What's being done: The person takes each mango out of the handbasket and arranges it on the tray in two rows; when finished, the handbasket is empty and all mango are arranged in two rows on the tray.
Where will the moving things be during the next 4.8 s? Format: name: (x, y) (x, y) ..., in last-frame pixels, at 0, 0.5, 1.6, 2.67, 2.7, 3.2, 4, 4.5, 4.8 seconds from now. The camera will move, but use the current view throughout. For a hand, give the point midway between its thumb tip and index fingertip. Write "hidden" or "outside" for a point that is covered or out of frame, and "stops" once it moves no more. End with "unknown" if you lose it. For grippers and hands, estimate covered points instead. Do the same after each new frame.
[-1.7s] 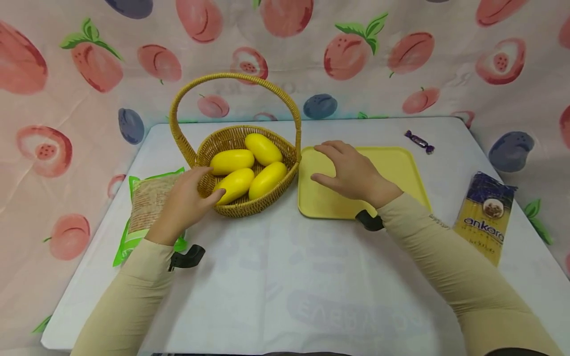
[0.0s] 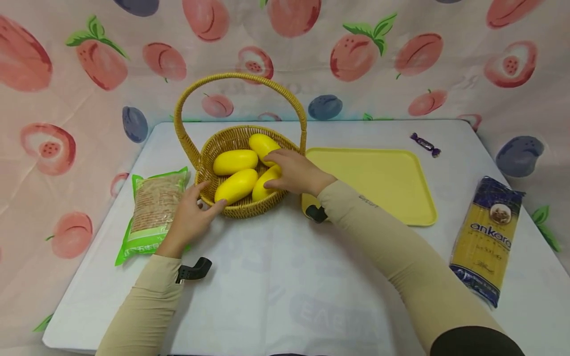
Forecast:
yellow mango: (266, 183) (265, 184) (262, 184) (287, 176) (289, 175) (317, 174) (336, 167) (335, 168) (337, 174)
right hand: (265, 173) (260, 176) (259, 181) (286, 174) (288, 174) (317, 174) (335, 164) stops

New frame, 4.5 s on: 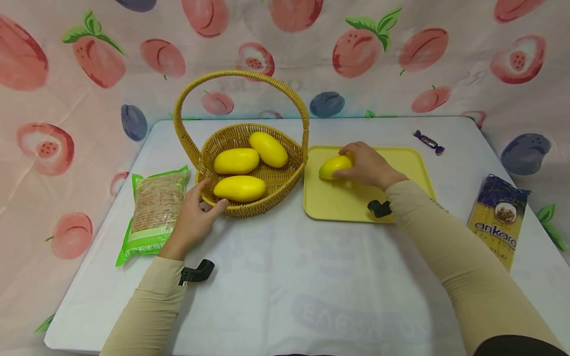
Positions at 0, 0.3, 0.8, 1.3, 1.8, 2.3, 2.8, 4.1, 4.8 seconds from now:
yellow mango: (338, 167) (339, 173) (338, 170) (332, 159) (329, 156) (327, 154) stops
right hand: (338, 164) (340, 165) (337, 165) (331, 156) (328, 153) (325, 151) (323, 148) (331, 155) (289, 175)

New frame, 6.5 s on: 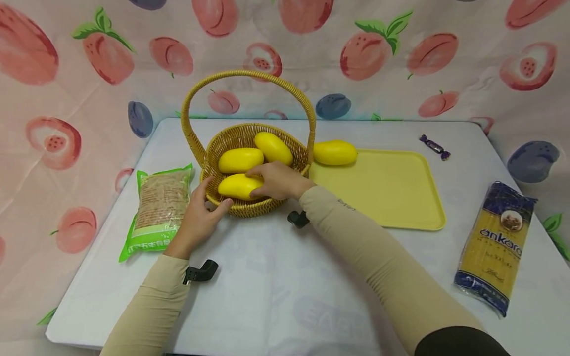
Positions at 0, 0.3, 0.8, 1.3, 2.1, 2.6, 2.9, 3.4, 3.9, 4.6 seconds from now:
yellow mango: (242, 187) (243, 184) (249, 177) (276, 172) (346, 173) (379, 164) (389, 161) (398, 159) (403, 158) (404, 157)
right hand: (249, 184) (250, 182) (259, 176) (288, 173) (356, 172) (388, 164) (397, 160) (406, 157) (411, 156) (415, 154)

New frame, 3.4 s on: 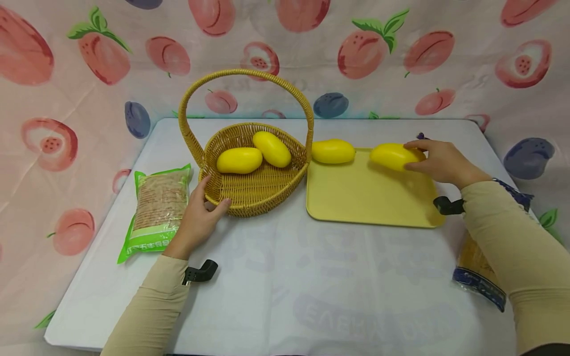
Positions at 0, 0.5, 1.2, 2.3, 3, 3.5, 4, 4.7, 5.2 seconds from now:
right hand: (404, 156) (409, 155) (413, 152) (409, 146) (362, 157) (310, 178) (279, 177) (250, 170) (246, 163)

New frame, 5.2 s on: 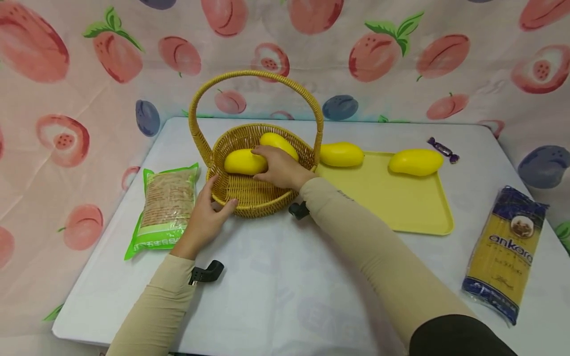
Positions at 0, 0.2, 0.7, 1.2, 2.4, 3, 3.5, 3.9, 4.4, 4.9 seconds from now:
yellow mango: (247, 162) (245, 163) (246, 163) (244, 167) (245, 176) (246, 178) (249, 175) (262, 174) (296, 175) (340, 184)
right hand: (254, 164) (254, 166) (255, 170) (254, 173) (250, 177) (249, 177) (255, 175) (269, 172) (302, 175) (344, 183)

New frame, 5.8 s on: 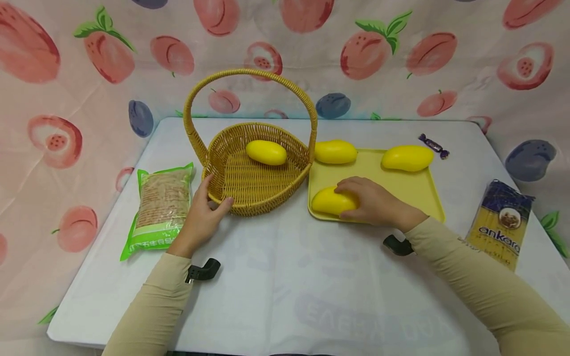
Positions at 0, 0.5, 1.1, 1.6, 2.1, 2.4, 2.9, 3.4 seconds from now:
yellow mango: (336, 201) (333, 204) (328, 210) stops
right hand: (339, 204) (336, 208) (333, 199) (292, 172) (267, 159) (262, 158) stops

